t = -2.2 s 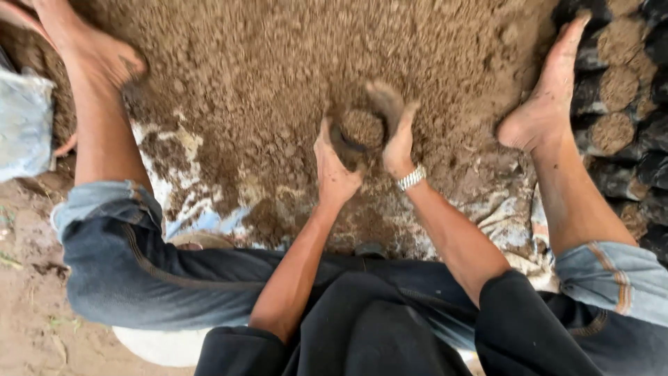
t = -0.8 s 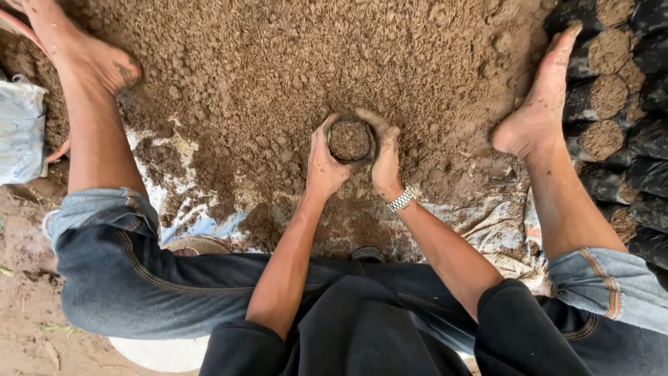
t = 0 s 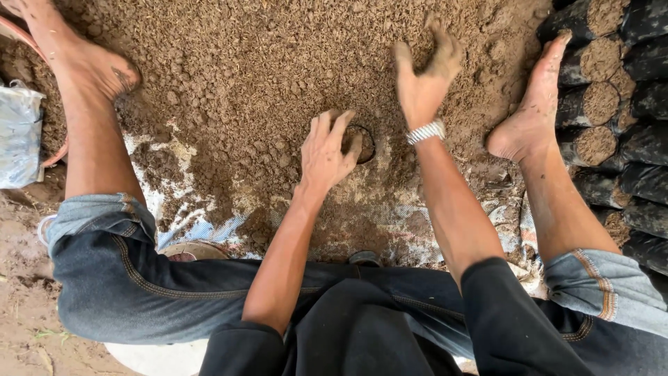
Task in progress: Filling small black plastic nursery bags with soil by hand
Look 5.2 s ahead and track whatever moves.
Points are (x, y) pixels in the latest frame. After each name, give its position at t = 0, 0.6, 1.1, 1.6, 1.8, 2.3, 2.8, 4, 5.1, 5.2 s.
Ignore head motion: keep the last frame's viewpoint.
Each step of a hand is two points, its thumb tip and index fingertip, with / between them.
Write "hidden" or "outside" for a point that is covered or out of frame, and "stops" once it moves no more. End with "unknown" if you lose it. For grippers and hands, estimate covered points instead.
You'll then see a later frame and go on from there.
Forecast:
left hand: (356, 136)/(350, 116) (329, 130)/(346, 119) (375, 175)/(334, 113) (378, 164)/(340, 112) (373, 163)/(343, 116) (374, 155)/(359, 117) (391, 151)/(393, 127) (389, 155)/(385, 134) (397, 103)/(375, 52) (412, 103)/(388, 51)
right hand: (393, 48)/(434, 31) (416, 66)/(400, 59) (412, 96)/(380, 92) (356, 140)/(354, 135) (354, 140)/(352, 147) (366, 138)/(362, 146) (387, 145)/(387, 117) (411, 99)/(408, 96) (413, 112)/(424, 103) (414, 112)/(420, 106)

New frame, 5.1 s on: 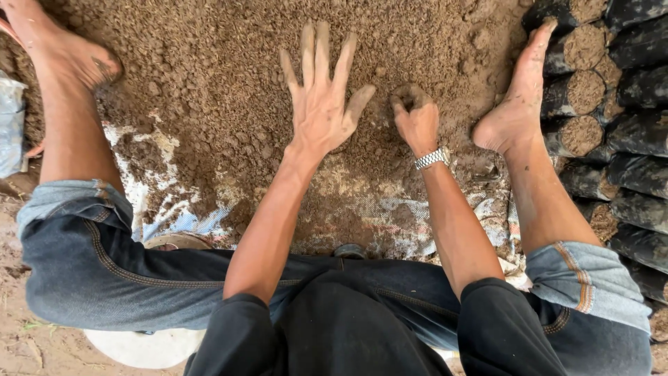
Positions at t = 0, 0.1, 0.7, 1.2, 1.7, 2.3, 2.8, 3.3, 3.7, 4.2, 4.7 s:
soil-filled black nursery bag: hidden hidden hidden (331, 137) (330, 137) (336, 142) (369, 98) outside outside hidden hidden
left hand: (371, 87)/(348, 35) (387, 88)/(362, 34) (346, 157)/(342, 122) (363, 161)/(314, 108) (352, 154)/(319, 113) (358, 158)/(325, 116) (394, 121)/(363, 67) (412, 117)/(391, 76) (339, 118)/(317, 89) (283, 97)/(258, 78) (290, 90)/(286, 85)
right hand: (396, 100)/(408, 92) (397, 100)/(404, 95) (391, 106)/(398, 100) (390, 106)/(398, 101) (392, 104)/(405, 97) (390, 107)/(399, 100) (373, 132)/(396, 80) outside outside (437, 21)/(441, 19) outside

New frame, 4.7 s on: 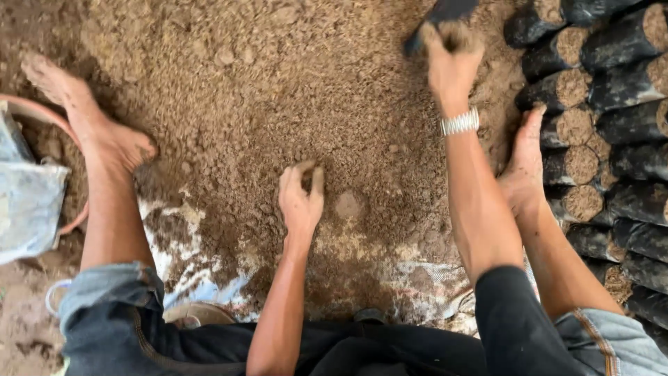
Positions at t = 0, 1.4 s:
flat empty black nursery bag: (438, 21) (374, 129)
right hand: (427, 23)/(444, 22) (386, 125)/(403, 122)

